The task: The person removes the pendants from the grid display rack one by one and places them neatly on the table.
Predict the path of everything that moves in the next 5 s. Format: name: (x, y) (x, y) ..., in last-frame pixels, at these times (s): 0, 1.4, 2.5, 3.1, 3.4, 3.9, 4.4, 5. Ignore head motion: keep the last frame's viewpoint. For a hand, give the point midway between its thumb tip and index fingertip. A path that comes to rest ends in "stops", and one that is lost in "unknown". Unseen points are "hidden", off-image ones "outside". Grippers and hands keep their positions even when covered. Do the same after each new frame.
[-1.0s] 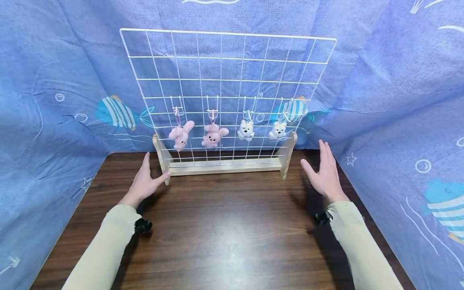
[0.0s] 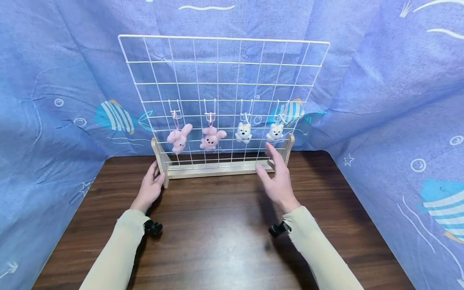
pink plush bunny pendant: (178, 139) (178, 139) (175, 141) (181, 145) (179, 149) (177, 148) (180, 154) (184, 174)
right hand: (262, 154) (186, 132) (172, 121) (170, 120) (171, 120) (170, 119) (172, 128) (176, 153)

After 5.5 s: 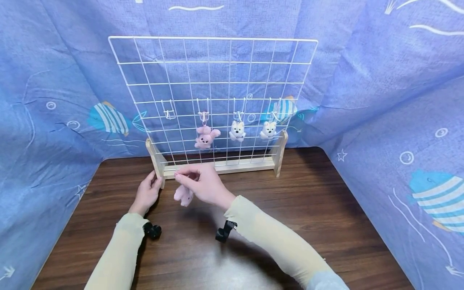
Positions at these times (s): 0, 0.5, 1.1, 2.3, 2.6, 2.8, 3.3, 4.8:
pink plush bunny pendant: (184, 195) (184, 216) (182, 223) (177, 218) (174, 219) (169, 220) (169, 218) (173, 207)
right hand: (174, 177) (172, 201) (177, 201) (168, 196) (165, 199) (165, 201) (173, 196) (177, 183)

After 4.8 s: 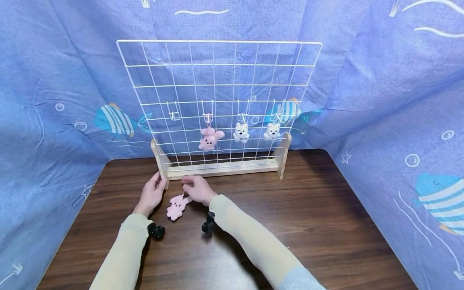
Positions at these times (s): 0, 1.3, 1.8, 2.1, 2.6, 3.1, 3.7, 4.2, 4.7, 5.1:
pink plush bunny pendant: (210, 139) (210, 139) (210, 139) (210, 139) (203, 141) (199, 141) (203, 142) (208, 148) stops
right hand: (181, 184) (205, 153) (210, 137) (210, 130) (208, 126) stops

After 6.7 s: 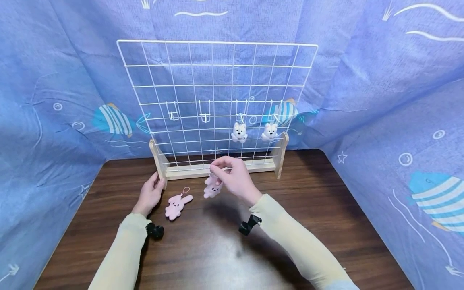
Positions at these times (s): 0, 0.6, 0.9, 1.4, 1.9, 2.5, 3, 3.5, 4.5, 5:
pink plush bunny pendant: (212, 187) (211, 206) (209, 212) (206, 213) (205, 210) (204, 204) (204, 201) stops
right hand: (209, 168) (207, 190) (204, 198) (200, 197) (201, 189) (202, 183) (200, 180) (204, 178) (235, 156) (244, 134)

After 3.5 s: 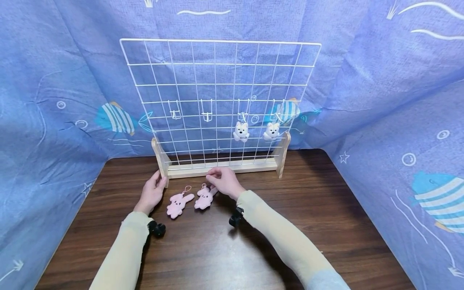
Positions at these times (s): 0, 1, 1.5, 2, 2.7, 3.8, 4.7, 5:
right hand: (206, 177) (236, 156) (246, 133) (246, 126) (242, 120) stops

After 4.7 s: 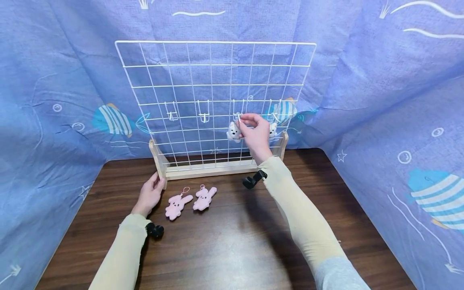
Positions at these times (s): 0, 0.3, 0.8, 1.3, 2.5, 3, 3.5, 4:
white plush bear pendant: (234, 131) (235, 131) (237, 136) (238, 138) (240, 173) (236, 190) (233, 201) (231, 204)
right hand: (236, 119) (238, 119) (240, 121) (241, 125) (242, 164) (237, 182) (232, 194) (231, 194)

